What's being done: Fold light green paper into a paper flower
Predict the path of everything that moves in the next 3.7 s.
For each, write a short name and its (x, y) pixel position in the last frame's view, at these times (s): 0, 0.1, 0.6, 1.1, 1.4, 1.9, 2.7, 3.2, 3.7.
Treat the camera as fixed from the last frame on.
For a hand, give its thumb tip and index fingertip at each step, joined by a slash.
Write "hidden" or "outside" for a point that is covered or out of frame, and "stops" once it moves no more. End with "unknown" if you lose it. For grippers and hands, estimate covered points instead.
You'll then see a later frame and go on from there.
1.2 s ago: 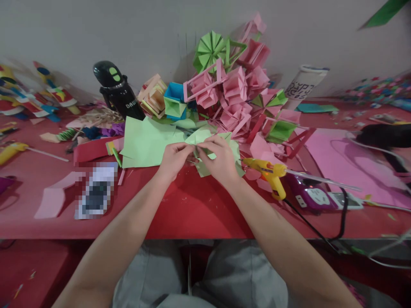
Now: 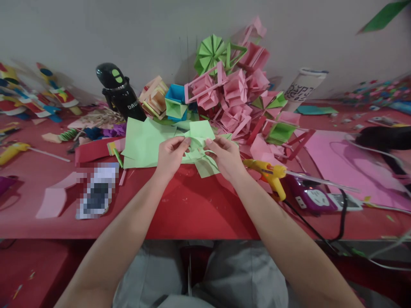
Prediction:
folded light green paper: (198, 140) (199, 139) (205, 143) (200, 146) (200, 147) (199, 149) (198, 149) (196, 148) (195, 146)
left hand: (191, 139)/(190, 147) (192, 139)/(192, 146) (202, 154)/(204, 152) (192, 144)/(189, 145) (196, 147)/(193, 145) (195, 146)/(194, 148) (202, 152)/(198, 145) (198, 149)/(195, 142) (194, 145)/(190, 139)
right hand: (205, 140)/(207, 142) (199, 146)/(204, 139) (212, 143)/(206, 137) (217, 135)/(210, 139) (196, 150)/(201, 142) (200, 149)/(199, 150) (202, 151)/(201, 152) (208, 157)/(196, 151) (200, 149)/(203, 141)

